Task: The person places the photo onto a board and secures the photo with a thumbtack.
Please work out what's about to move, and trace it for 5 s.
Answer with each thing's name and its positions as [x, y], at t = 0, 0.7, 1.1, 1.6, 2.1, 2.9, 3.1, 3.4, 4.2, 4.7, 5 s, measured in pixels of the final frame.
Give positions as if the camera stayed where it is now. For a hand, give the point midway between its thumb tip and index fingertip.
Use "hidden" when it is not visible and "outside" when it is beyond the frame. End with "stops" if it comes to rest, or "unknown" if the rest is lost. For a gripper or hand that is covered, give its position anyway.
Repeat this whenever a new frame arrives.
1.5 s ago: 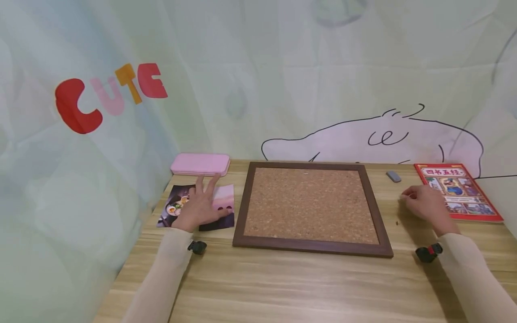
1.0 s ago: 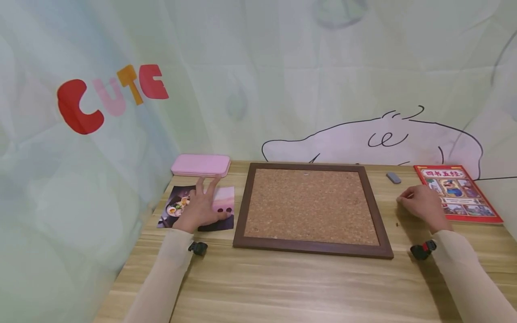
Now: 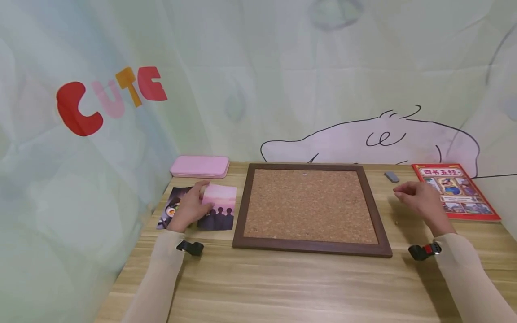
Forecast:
pink sunset photo with silhouettes: [217, 207] [218, 195] [231, 189] [253, 191] [264, 192] [272, 193] stops
small metal thumbtack: [393, 190] [377, 182] [360, 181] [337, 181] [317, 179] [298, 177] [296, 177] [292, 176] [284, 176] [277, 179] [274, 180]
left hand: [202, 191] [200, 180] [213, 173] [235, 176] [247, 177] [254, 179] [254, 180] [254, 182] stops
right hand: [383, 191] [366, 182] [350, 181] [326, 179] [307, 178] [289, 177] [288, 177] [284, 176] [275, 175] [267, 177] [266, 180]

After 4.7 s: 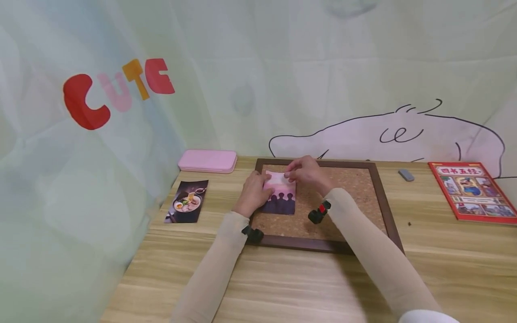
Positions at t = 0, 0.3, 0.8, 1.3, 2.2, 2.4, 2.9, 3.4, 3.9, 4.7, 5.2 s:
right hand: [275, 174] [274, 176] [273, 178] [272, 178] [271, 176] [272, 177] [273, 177] [274, 176] [273, 176] [276, 178] [301, 178]

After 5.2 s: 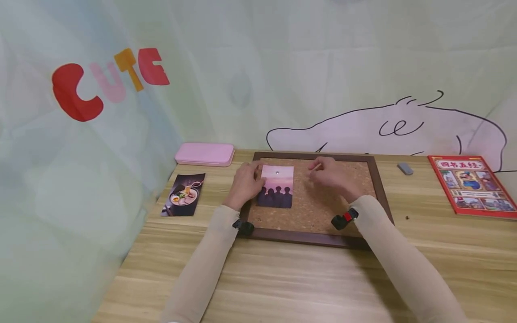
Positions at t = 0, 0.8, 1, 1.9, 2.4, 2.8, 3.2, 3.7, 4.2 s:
dark ramen bowl photo: [183, 195] [183, 195] [183, 195] [183, 195] [186, 195] [186, 195] [187, 194] [191, 193] [199, 190]
small metal thumbtack: [407, 217] [407, 217] [407, 217] [407, 217] [405, 215] [405, 215] [405, 215] [404, 209] [407, 202]
left hand: [254, 170] [212, 167] [204, 168] [179, 181] [179, 187] [178, 188] [180, 188] [176, 186] [177, 182]
right hand: [298, 172] [349, 175] [357, 179] [392, 203] [395, 212] [396, 213] [396, 214] [394, 206] [395, 201]

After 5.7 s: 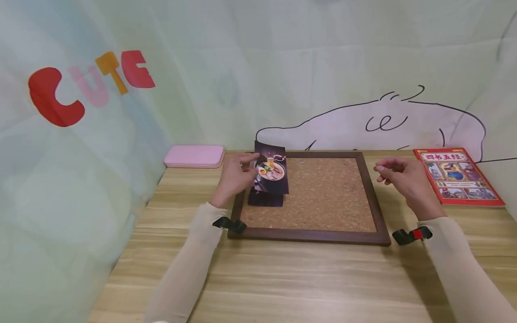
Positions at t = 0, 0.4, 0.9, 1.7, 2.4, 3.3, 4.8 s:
dark ramen bowl photo: [271, 168] [290, 173] [311, 177] [337, 183] [342, 186] stops
small metal thumbtack: [375, 168] [367, 166] [356, 165] [354, 167] [351, 169] [343, 170] [337, 171]
left hand: [249, 162] [268, 166] [289, 170] [314, 176] [318, 182] stops
right hand: [365, 165] [355, 164] [345, 165] [342, 165] [339, 167] [332, 169] [327, 170]

